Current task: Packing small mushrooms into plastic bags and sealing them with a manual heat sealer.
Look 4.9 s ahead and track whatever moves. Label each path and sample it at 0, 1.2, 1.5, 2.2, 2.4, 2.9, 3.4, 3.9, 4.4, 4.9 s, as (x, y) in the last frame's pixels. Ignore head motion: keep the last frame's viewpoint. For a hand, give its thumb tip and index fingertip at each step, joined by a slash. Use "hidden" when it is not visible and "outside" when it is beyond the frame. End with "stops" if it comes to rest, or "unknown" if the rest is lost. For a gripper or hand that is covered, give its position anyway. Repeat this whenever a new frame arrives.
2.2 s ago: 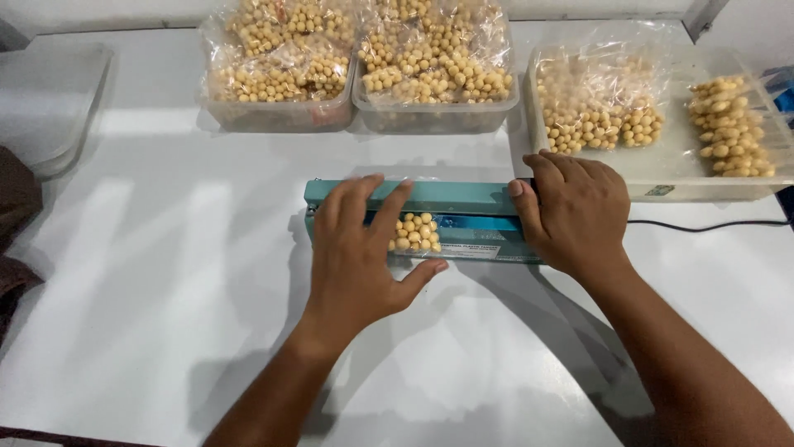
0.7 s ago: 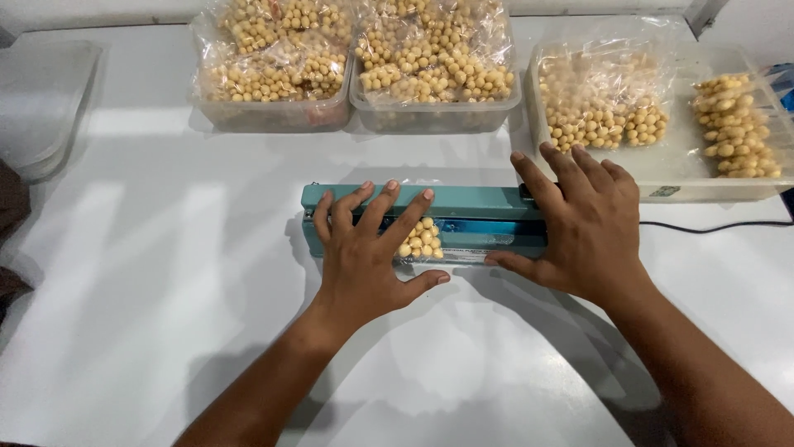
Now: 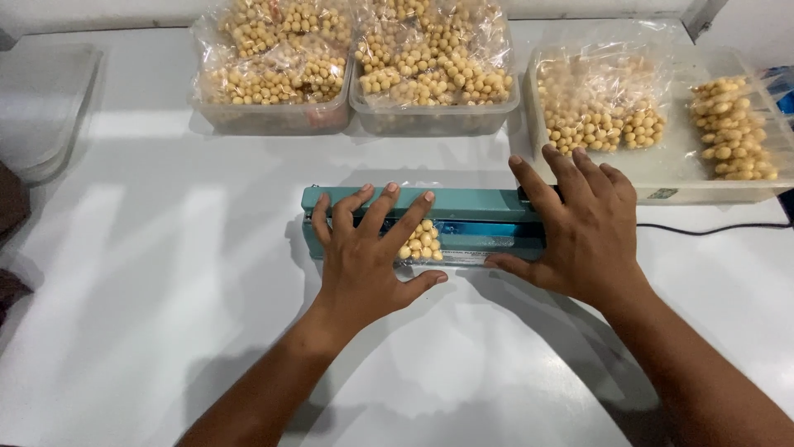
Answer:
left hand: (451, 278)/(428, 199) (450, 273)/(427, 197) (450, 276)/(428, 195) (450, 276)/(429, 199) (453, 280)/(430, 197) (453, 274)/(426, 198) (453, 278)/(417, 193) (447, 274)/(399, 192) (404, 252)/(384, 277) (394, 234)/(406, 263)
right hand: (484, 262)/(514, 162) (489, 266)/(515, 163) (493, 263)/(514, 166) (489, 265)/(518, 169) (489, 266)/(517, 170) (493, 261)/(518, 166) (495, 235)/(525, 136) (483, 201)/(529, 97) (440, 259)/(452, 258) (426, 223)/(425, 249)

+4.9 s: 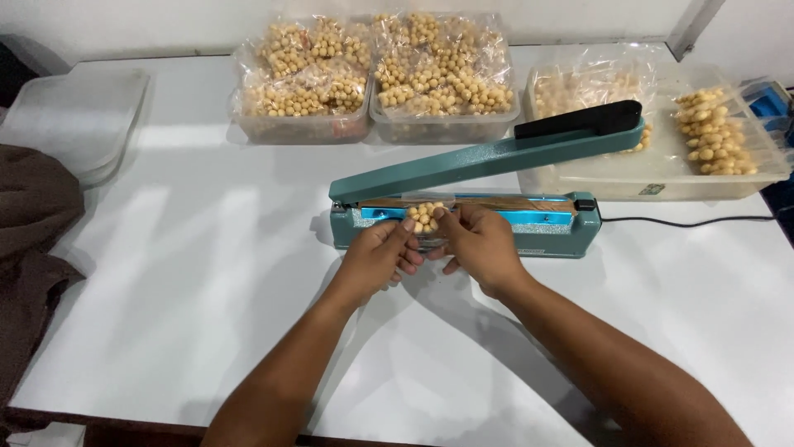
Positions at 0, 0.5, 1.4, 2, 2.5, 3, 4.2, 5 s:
small clear bag of mushrooms: (427, 216) (420, 207) (438, 228) (443, 222) (437, 238) (449, 259) (441, 289) (451, 276)
left hand: (410, 219)/(420, 246) (402, 213)/(414, 241) (445, 259)/(426, 224) (438, 247)/(428, 228) (437, 245)/(430, 229) (442, 249)/(429, 265) (433, 267)/(432, 277) (430, 266)/(435, 269)
right hand: (439, 208)/(437, 233) (428, 200)/(433, 226) (451, 250)/(456, 239) (460, 241)/(463, 224) (485, 218)/(477, 213) (459, 252)/(465, 249) (458, 269)/(456, 274) (478, 266)/(461, 274)

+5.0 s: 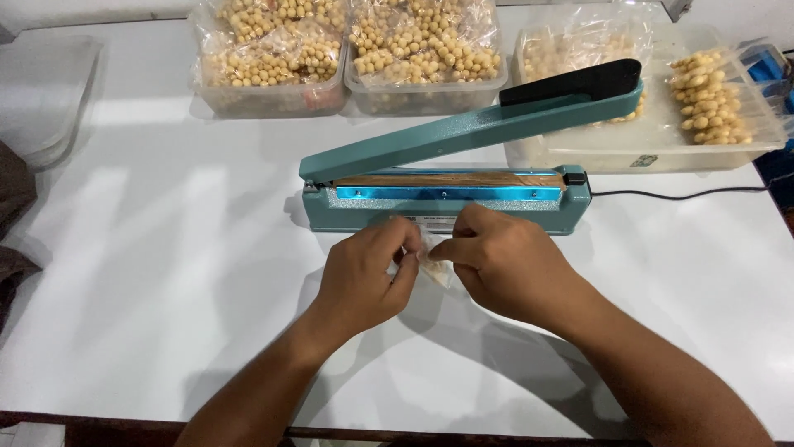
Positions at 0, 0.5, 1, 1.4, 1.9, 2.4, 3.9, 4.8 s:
small clear bag of mushrooms: (433, 260) (430, 252) (427, 264) (426, 270) (424, 265) (426, 251) (416, 285) (451, 299)
left hand: (410, 250)/(416, 254) (409, 264)/(421, 264) (414, 263)/(416, 261) (413, 254)/(422, 254) (409, 248)/(418, 246) (398, 246)/(420, 239) (418, 261)/(420, 262) (429, 276)/(429, 283)
right hand: (461, 249)/(444, 258) (463, 243)/(457, 255) (453, 247)/(449, 258) (451, 257)/(444, 263) (444, 249)/(446, 259) (446, 238)/(449, 249) (445, 278)/(432, 272) (450, 268)/(445, 271)

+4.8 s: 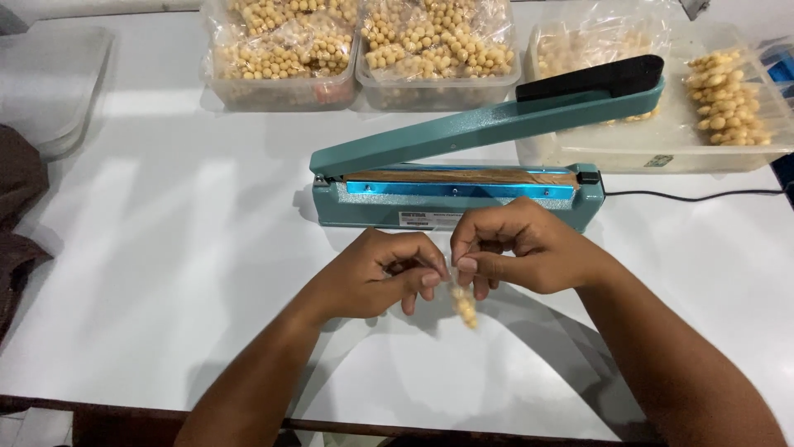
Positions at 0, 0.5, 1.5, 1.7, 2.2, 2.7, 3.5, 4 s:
small clear bag of mushrooms: (460, 297) (446, 292) (450, 275) (443, 273) (429, 238) (421, 226) (436, 235) (431, 227)
left hand: (438, 273)/(437, 280) (440, 274)/(430, 284) (435, 281)/(423, 198) (438, 305)/(457, 250) (439, 270)/(425, 237) (442, 256)/(418, 227) (431, 225)/(424, 222) (422, 220)/(418, 222)
right hand: (459, 266)/(455, 268) (457, 276)/(454, 280) (455, 255)/(459, 260) (464, 258)/(466, 260) (472, 228)/(476, 203) (460, 234)/(466, 167) (446, 238)/(448, 191) (449, 233)/(458, 193)

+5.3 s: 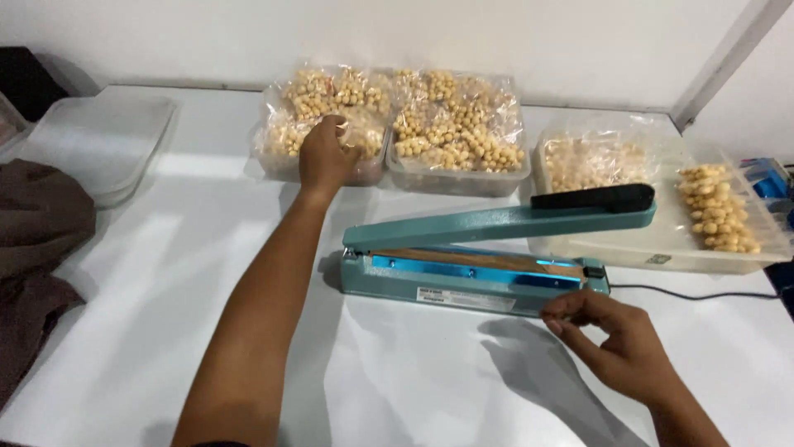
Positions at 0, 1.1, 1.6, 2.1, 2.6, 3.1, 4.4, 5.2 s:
small clear bag of mushrooms: hidden (709, 182) (696, 179) (691, 159) (696, 155) (676, 291) (492, 333) (487, 338)
left hand: (358, 147)/(344, 122) (533, 402)/(528, 389) (526, 403)/(537, 375) (526, 402)/(537, 368) (529, 401)/(541, 368) (545, 379)/(545, 342) (493, 369)/(484, 324) (483, 368)/(480, 319)
right hand: (553, 322)/(549, 319) (711, 197)/(714, 175) (717, 173)/(726, 179) (729, 141)/(715, 137) (728, 135)/(718, 129) (691, 266)/(669, 243) (505, 366)/(505, 320) (500, 374)/(503, 325)

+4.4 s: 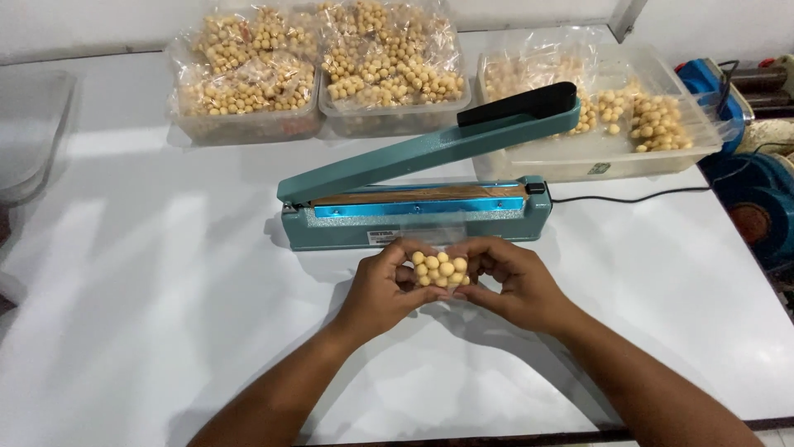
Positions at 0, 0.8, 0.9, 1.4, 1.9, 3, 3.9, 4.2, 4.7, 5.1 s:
small clear bag of mushrooms: (439, 261) (435, 267) (438, 268) (446, 273) (442, 271) (429, 233) (427, 236) (428, 239) (422, 244) (419, 245)
left hand: (445, 295)/(432, 254) (433, 295)/(426, 249) (439, 300)/(430, 253) (444, 302)/(437, 267) (443, 283)/(440, 261) (409, 224)/(411, 214) (404, 224)/(410, 220) (401, 218)/(406, 227) (384, 208)/(388, 231) (387, 206)/(386, 225)
right hand: (455, 290)/(450, 245) (451, 297)/(449, 251) (450, 300)/(448, 253) (456, 285)/(456, 267) (459, 275)/(455, 264) (455, 219)/(452, 206) (454, 223)/(450, 218) (456, 218)/(453, 219) (449, 214)/(446, 223) (444, 209)/(442, 220)

